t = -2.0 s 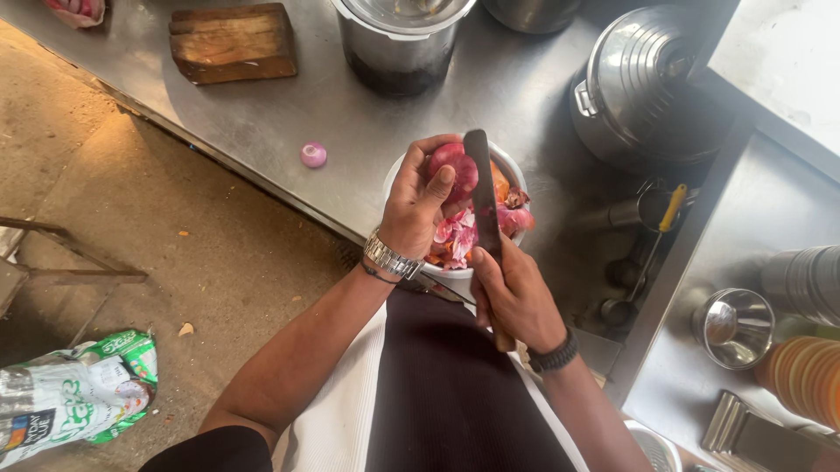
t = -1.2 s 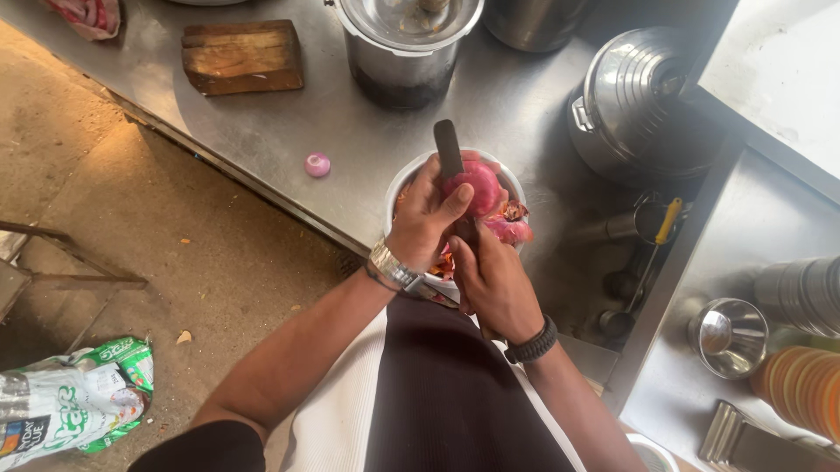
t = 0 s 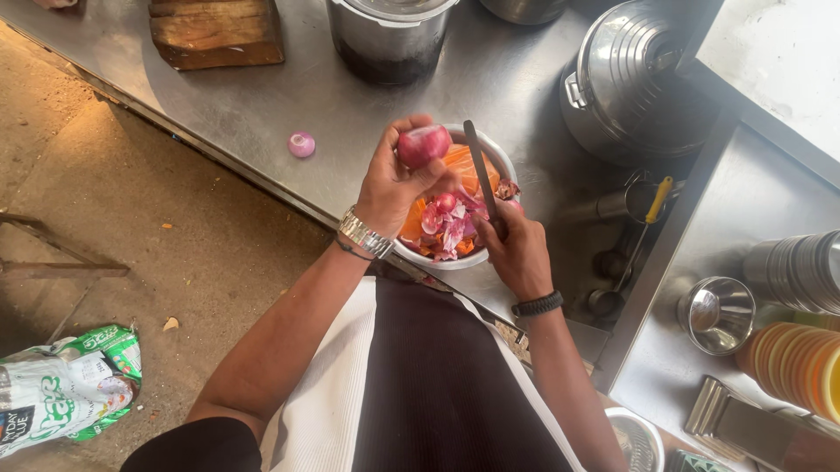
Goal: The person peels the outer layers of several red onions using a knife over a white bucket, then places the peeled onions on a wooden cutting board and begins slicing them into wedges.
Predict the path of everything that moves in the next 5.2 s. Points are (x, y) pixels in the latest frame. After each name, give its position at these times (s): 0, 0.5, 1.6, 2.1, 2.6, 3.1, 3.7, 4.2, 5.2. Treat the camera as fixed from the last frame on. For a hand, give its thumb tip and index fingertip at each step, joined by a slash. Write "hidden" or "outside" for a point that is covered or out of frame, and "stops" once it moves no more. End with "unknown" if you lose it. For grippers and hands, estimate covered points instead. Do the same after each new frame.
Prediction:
wooden-handled knife: (492, 210) (478, 211) (484, 211) (463, 205) (456, 209) (523, 190) (491, 218) (480, 214) (519, 211)
red onion: (424, 147) (437, 163) (447, 165) (455, 155) (459, 154) (448, 146) (457, 157) (457, 189) (461, 191)
left hand: (438, 162)/(427, 121) (427, 147)/(443, 134) (447, 165)/(459, 137) (448, 153)/(466, 121) (455, 158)/(466, 120) (477, 176)/(446, 105) (430, 145)/(477, 147) (467, 220)/(463, 158) (479, 230)/(465, 157)
right hand: (475, 217)/(483, 220) (472, 219)/(469, 240) (475, 216)/(474, 241) (455, 220)/(454, 244) (452, 221)/(455, 244) (500, 204)/(491, 204) (480, 216)/(480, 201) (472, 218)/(477, 220) (490, 200)/(492, 196)

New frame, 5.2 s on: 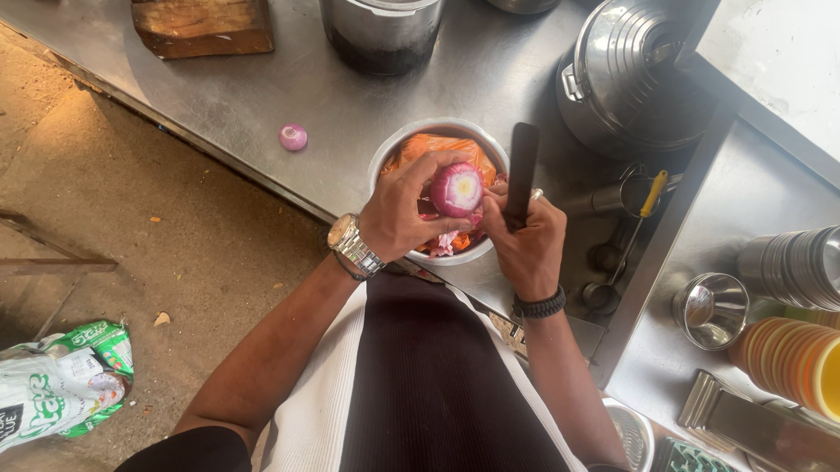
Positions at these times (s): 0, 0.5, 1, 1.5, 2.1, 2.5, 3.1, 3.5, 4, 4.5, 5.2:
wooden-handled knife: (516, 210) (519, 207) (530, 202) (510, 206) (522, 204) (517, 201) (494, 198) (484, 216) (487, 221) (492, 213) (486, 214)
red onion: (457, 190) (458, 191) (454, 206) (449, 196) (434, 212) (437, 210) (428, 209) (434, 215) (433, 211) (433, 212) (425, 207)
left hand: (475, 231)/(461, 155) (480, 222)/(463, 153) (458, 245)/(461, 175) (464, 233)/(450, 165) (450, 226)/(455, 187) (425, 200)/(455, 187) (435, 217)/(439, 194) (441, 221)/(445, 201) (443, 213)/(444, 196) (438, 216)/(443, 199) (441, 216)/(448, 189)
right hand: (487, 199)/(488, 195) (490, 199)/(485, 189) (499, 201)/(497, 202) (474, 206)/(475, 206) (490, 211)/(493, 214) (496, 205)/(498, 203) (468, 202)/(466, 200) (459, 219)/(457, 203) (464, 209)/(462, 203) (468, 210)/(471, 209) (459, 215)/(462, 198)

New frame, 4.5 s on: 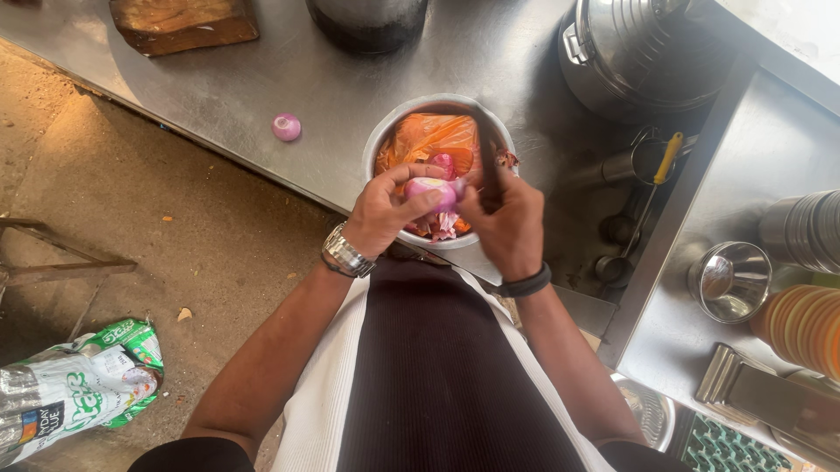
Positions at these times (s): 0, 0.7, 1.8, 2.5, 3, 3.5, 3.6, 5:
wooden-handled knife: (492, 190) (485, 192) (473, 182) (498, 180) (463, 209) (492, 200) (495, 200) (458, 202)
red onion: (429, 194) (421, 189) (412, 188) (375, 186) (313, 183) (316, 139) stops
left hand: (435, 198)/(441, 179) (439, 197)/(445, 169) (400, 179)/(423, 163) (343, 163)/(374, 161) (322, 197)/(313, 165) (330, 144)/(320, 109) (340, 132)/(341, 119) (428, 208)/(428, 178)
right hand: (467, 189)/(470, 188) (457, 195)/(460, 177) (444, 193)/(454, 175) (474, 178)/(467, 177) (450, 221)/(450, 218) (475, 210)/(476, 210) (477, 209)/(477, 211) (438, 227)/(454, 200)

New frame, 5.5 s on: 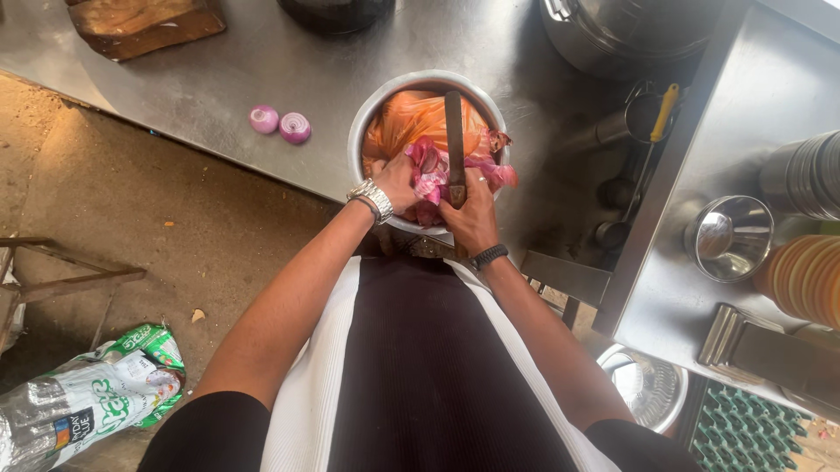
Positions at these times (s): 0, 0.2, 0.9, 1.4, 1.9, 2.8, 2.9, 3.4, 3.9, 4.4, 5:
wooden-handled knife: (457, 173) (461, 171) (472, 148) (480, 145) (471, 149) (470, 139) (460, 148) (446, 147) (438, 147) (424, 141) (411, 128)
red onion: hidden hidden (410, 127) (402, 135) (408, 136) (404, 130) (400, 129) (408, 124) (404, 117) (406, 86) (439, 97)
left hand: (443, 186)/(422, 157) (443, 193)/(418, 147) (403, 160)/(415, 112) (408, 133)/(413, 117) (422, 149)/(422, 114) (399, 120)/(409, 113) (387, 108)/(403, 103) (405, 120)/(416, 98) (393, 112)/(403, 83) (389, 90)/(394, 58) (453, 125)/(451, 64)
right hand: (442, 196)/(451, 173) (439, 192)/(452, 174) (452, 163)/(460, 145) (468, 151)/(461, 149) (458, 156)/(455, 159) (444, 162)/(460, 153) (437, 173)/(453, 154) (446, 158)/(445, 182) (438, 154)/(436, 178) (417, 148)/(417, 168) (416, 151)/(414, 179)

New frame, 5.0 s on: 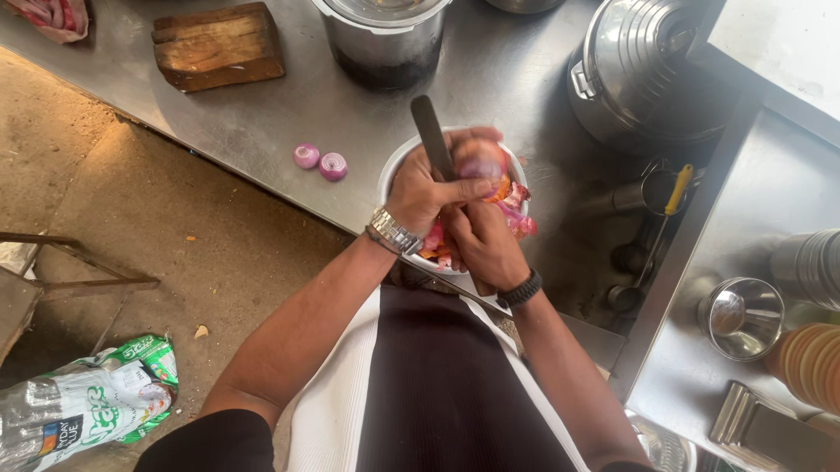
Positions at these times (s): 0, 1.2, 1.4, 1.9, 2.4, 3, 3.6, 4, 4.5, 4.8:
wooden-handled knife: (450, 185) (479, 189) (476, 183) (468, 173) (487, 171) (462, 187) (519, 174) (502, 188) (489, 193) (485, 204)
red onion: (480, 163) (447, 167) (448, 168) (457, 153) (460, 160) (472, 153) (455, 147) (431, 147) (414, 147) (445, 165)
left hand: (492, 189)/(494, 136) (447, 163)/(456, 141) (449, 167)/(452, 141) (453, 150)/(446, 119) (455, 157)/(463, 121) (467, 148)/(467, 117) (494, 183)/(454, 109) (454, 159)/(411, 97) (366, 136)/(435, 145) (428, 157)/(468, 157)
right hand: (452, 206)/(447, 231) (480, 193)/(475, 224) (476, 190)/(472, 213) (466, 185)/(465, 210) (482, 183)/(482, 212) (457, 199)/(461, 222) (478, 196)/(492, 175) (478, 210)/(478, 206) (483, 204)/(485, 210) (477, 205)/(478, 208)

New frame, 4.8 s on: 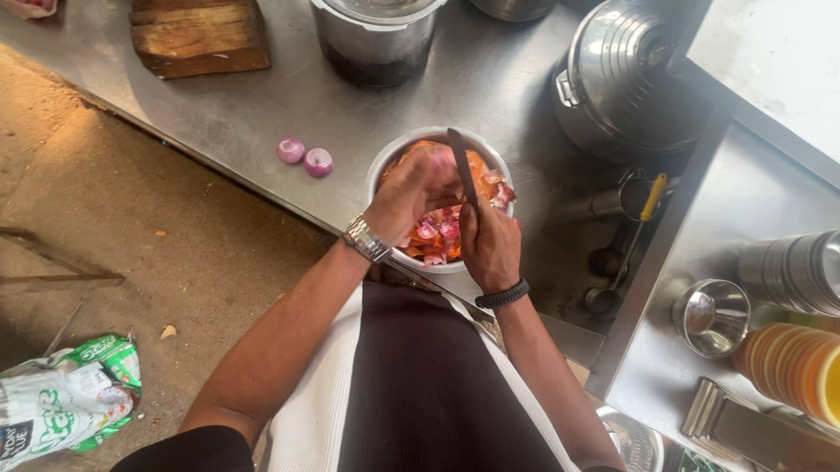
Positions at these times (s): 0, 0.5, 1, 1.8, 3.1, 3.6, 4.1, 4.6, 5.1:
wooden-handled knife: (474, 205) (491, 190) (491, 196) (483, 206) (476, 213) (482, 211) (476, 212) (498, 203) (485, 211)
red onion: (437, 165) (434, 180) (429, 182) (423, 187) (427, 204) (430, 207) (432, 210) (431, 228) (420, 215)
left hand: (421, 156)/(459, 158) (444, 208)/(446, 153) (441, 207)/(439, 154) (428, 204)/(423, 160) (441, 229)/(429, 183) (443, 230)/(430, 187) (442, 231)/(435, 186) (425, 243)/(440, 208) (436, 228)/(438, 192)
right hand: (466, 205)/(467, 209) (482, 199)/(483, 201) (476, 206)/(489, 177) (459, 203)/(468, 216) (456, 210)/(460, 211) (457, 208)/(459, 209) (456, 217)/(462, 215) (475, 199)/(473, 204) (456, 211)/(463, 217)

